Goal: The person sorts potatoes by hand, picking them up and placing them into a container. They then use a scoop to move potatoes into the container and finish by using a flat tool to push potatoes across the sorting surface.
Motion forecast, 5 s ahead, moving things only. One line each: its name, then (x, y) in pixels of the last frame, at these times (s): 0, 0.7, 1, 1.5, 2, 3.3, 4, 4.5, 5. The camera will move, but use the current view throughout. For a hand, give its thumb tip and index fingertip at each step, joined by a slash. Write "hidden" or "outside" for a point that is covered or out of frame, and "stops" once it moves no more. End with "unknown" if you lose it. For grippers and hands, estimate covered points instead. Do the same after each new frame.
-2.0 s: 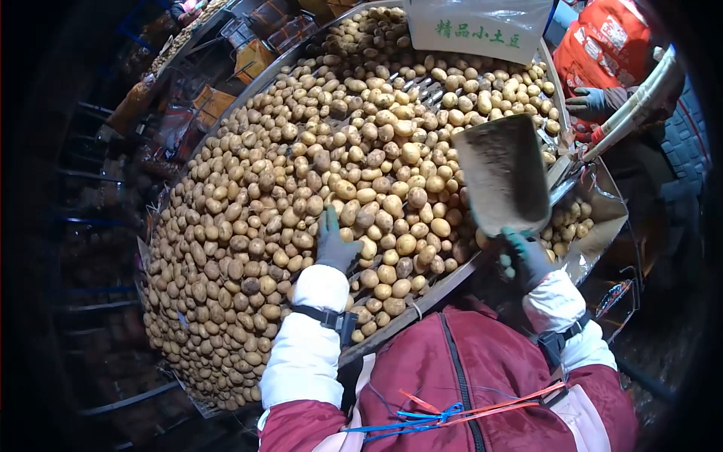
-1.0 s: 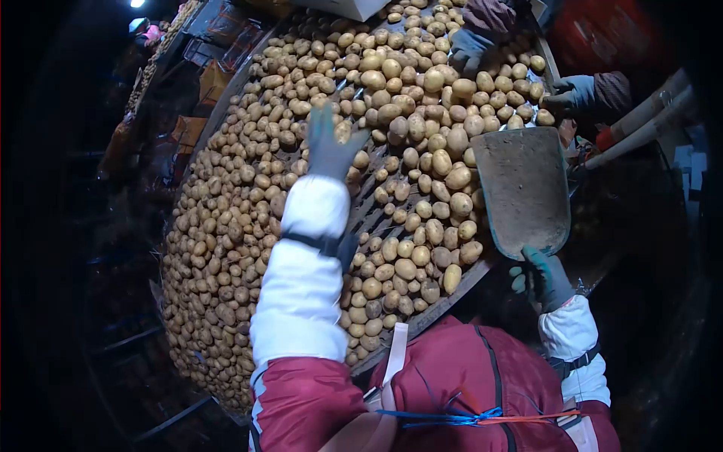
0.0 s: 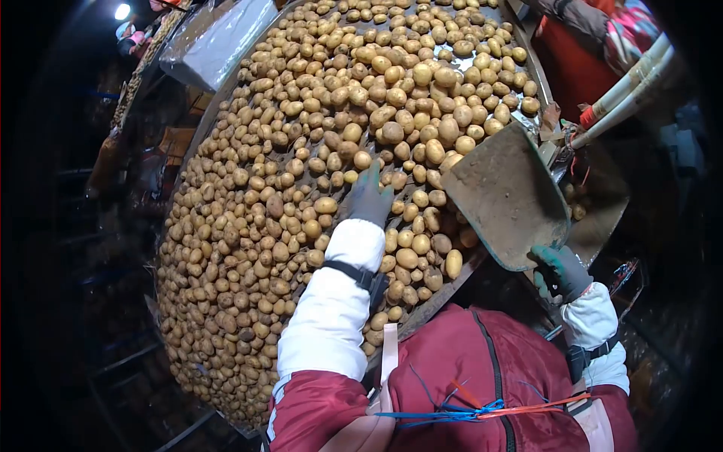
green dirt-covered scoop: (508, 198) (503, 214) (507, 213) (505, 211) (511, 221) (447, 207) (441, 215) stops
small oval potato: hidden hidden (517, 236) (513, 241) (517, 253) (457, 235) (453, 244) stops
small blemished potato: hidden hidden (524, 219) (501, 230) (507, 241) (446, 224) (441, 234) stops
left hand: (389, 189)/(376, 163) (406, 163)/(404, 153) (414, 171)/(410, 151) (408, 181)/(400, 166) (437, 183)/(426, 164) (346, 209)/(340, 199) (305, 197)/(301, 186) (337, 190)/(327, 186) (325, 179)/(322, 169)
right hand: (537, 247)/(533, 261) (532, 263)/(527, 278) (532, 262)/(525, 275) (533, 263)/(531, 274) (538, 268)/(535, 280) (483, 253)/(481, 261) (477, 261)/(478, 271) stops

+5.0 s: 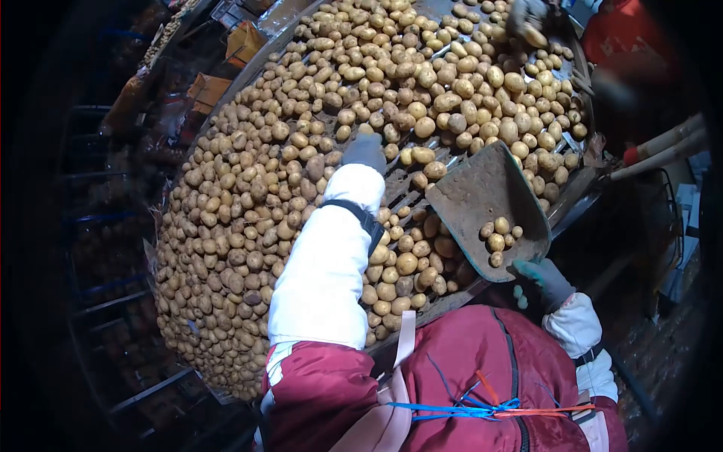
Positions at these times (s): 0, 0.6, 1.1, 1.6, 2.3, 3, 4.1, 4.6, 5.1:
green dirt-covered scoop: (490, 210) (490, 213) (521, 213) (528, 224) (526, 226) (534, 225) (535, 224) (536, 223) (526, 221)
small oval potato: (496, 242) (496, 242) (523, 242) (527, 254) (526, 256) (533, 255) hidden hidden hidden
small brown potato: hidden (475, 218) (517, 212) (522, 226) (520, 228) (531, 228) hidden hidden hidden
left hand: (375, 151)/(373, 141) (362, 253)/(349, 226) (387, 230)/(385, 219) (383, 233)/(382, 216) (408, 203)/(406, 188) (446, 202)/(448, 174) (443, 275)/(451, 248) (447, 273)/(446, 254) (394, 250)/(394, 250)
right hand: (519, 264)/(514, 276) (514, 265)/(508, 275) (537, 266)/(531, 276) (542, 281)/(536, 286) (542, 280)/(536, 286) (546, 279)/(541, 286) (547, 277)/(542, 283) (548, 275)/(542, 283) (541, 276)/(536, 281)

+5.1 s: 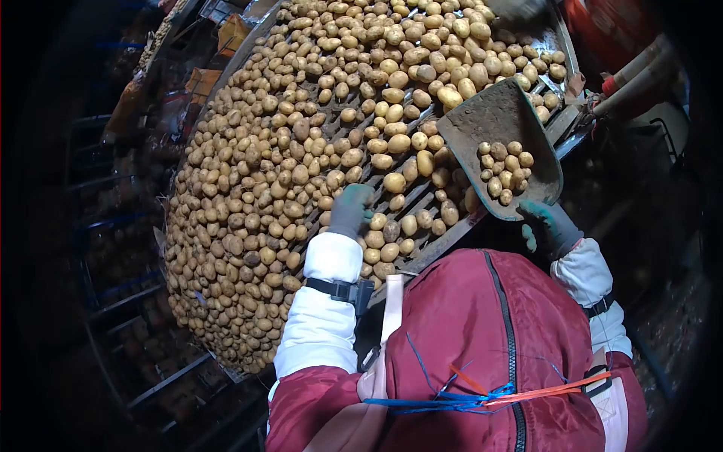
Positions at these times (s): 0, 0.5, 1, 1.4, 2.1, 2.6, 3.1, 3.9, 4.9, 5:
green dirt-covered scoop: (500, 149) (484, 152) (462, 165) (458, 152) (447, 148) (431, 160) (434, 165) (437, 160) (427, 160) (427, 161)
oblong yellow potato: hidden hidden (446, 134) (484, 142) (464, 129) (443, 144) (447, 148) (449, 147) (439, 143) (441, 144)
left hand: (376, 193)/(377, 194) (395, 202)/(385, 187) (361, 179)/(349, 159) (418, 212)/(406, 181) (348, 197)/(339, 188) (366, 192)/(357, 183) (340, 187)/(332, 175) (341, 158)/(334, 140) (333, 193)/(318, 178) (329, 201)/(312, 187)
right hand: (525, 203)/(521, 212) (513, 206)/(511, 212) (498, 211)/(498, 221) (492, 199)/(489, 211) (483, 196)/(481, 209) (468, 205)/(469, 218) (469, 211)/(469, 220) (467, 208)/(468, 217) (462, 202)/(465, 214) (464, 203)/(466, 214)

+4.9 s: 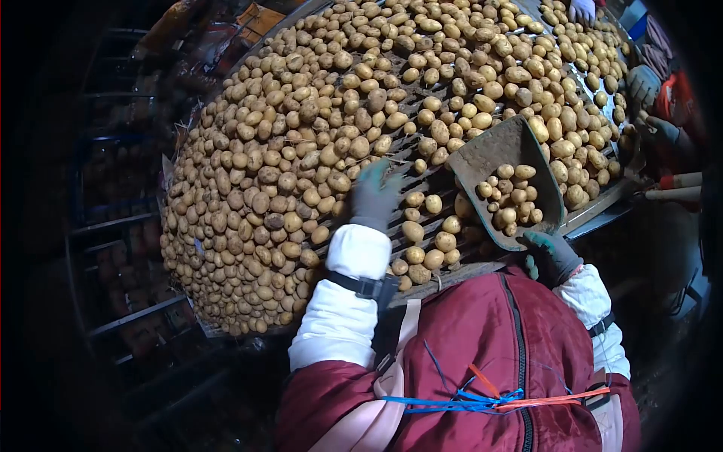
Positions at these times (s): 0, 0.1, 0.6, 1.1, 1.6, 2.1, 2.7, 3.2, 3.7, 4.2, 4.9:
green dirt-covered scoop: (507, 182) (507, 183) (506, 184) (507, 182) (509, 183) (510, 182) (507, 184) (508, 183) (507, 182) (507, 182) (523, 186)
small pale potato: hidden hidden hidden hidden (433, 164) (478, 174) (478, 174) (479, 174) hidden hidden hidden
left hand: (401, 179)/(387, 159) (386, 184)/(372, 164) (382, 171)/(371, 154) (423, 167)/(415, 152) (432, 173)/(422, 157) (442, 165)/(432, 152) (445, 199)/(439, 174) (357, 164)/(354, 154) (411, 150)/(408, 136) (389, 148)/(384, 138) (506, 122)/(508, 101)

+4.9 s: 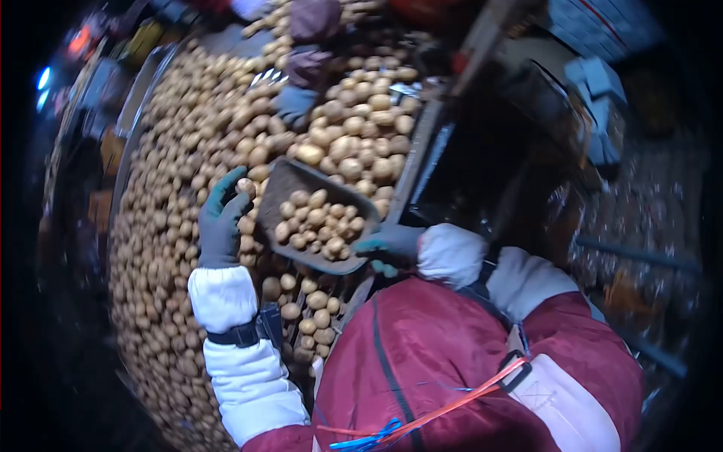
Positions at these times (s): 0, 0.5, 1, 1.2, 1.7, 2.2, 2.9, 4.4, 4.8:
green dirt-covered scoop: (316, 216) (349, 208) (355, 222) (327, 209) (318, 230) (334, 277) (330, 281) (291, 278) (297, 282)
small round potato: (245, 186) (502, 225) hidden hidden hidden hidden hidden hidden hidden
left hand: (246, 195)/(242, 173) (492, 229)/(494, 211) (491, 265)/(491, 226) (323, 282)/(310, 256) (252, 357)/(233, 354) (260, 322)/(246, 312) (278, 339)/(251, 334) (254, 312)/(241, 304) (215, 315)/(203, 310)
right hand: (357, 248)/(369, 263) (423, 275)/(427, 279) (418, 290)/(421, 293) (366, 255)/(365, 265) (356, 259)/(359, 269) (370, 305)/(372, 315) (375, 302)/(380, 308) (333, 303)/(340, 309) (340, 308)/(346, 312)

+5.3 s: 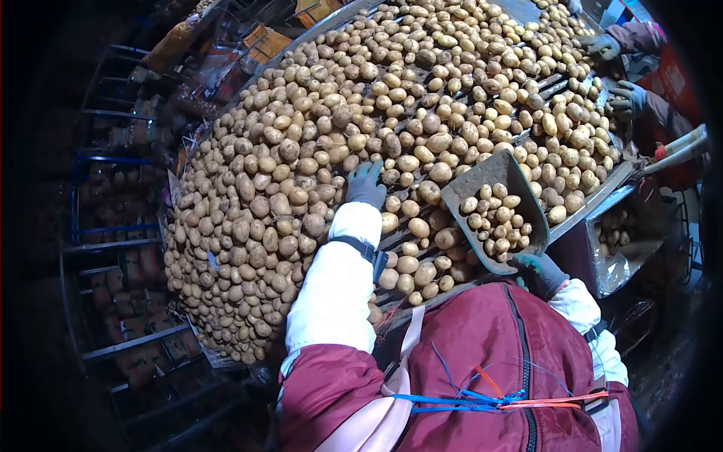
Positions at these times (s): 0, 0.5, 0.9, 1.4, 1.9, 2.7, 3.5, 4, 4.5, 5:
left hand: (380, 186)/(379, 161) (383, 188)/(381, 176) (387, 191)/(384, 176) (407, 194)/(395, 177) (407, 161)/(410, 160) (386, 176)/(380, 169) (413, 161)/(406, 161) (391, 210)/(377, 198) (388, 220)/(377, 209) (367, 223)/(352, 215)

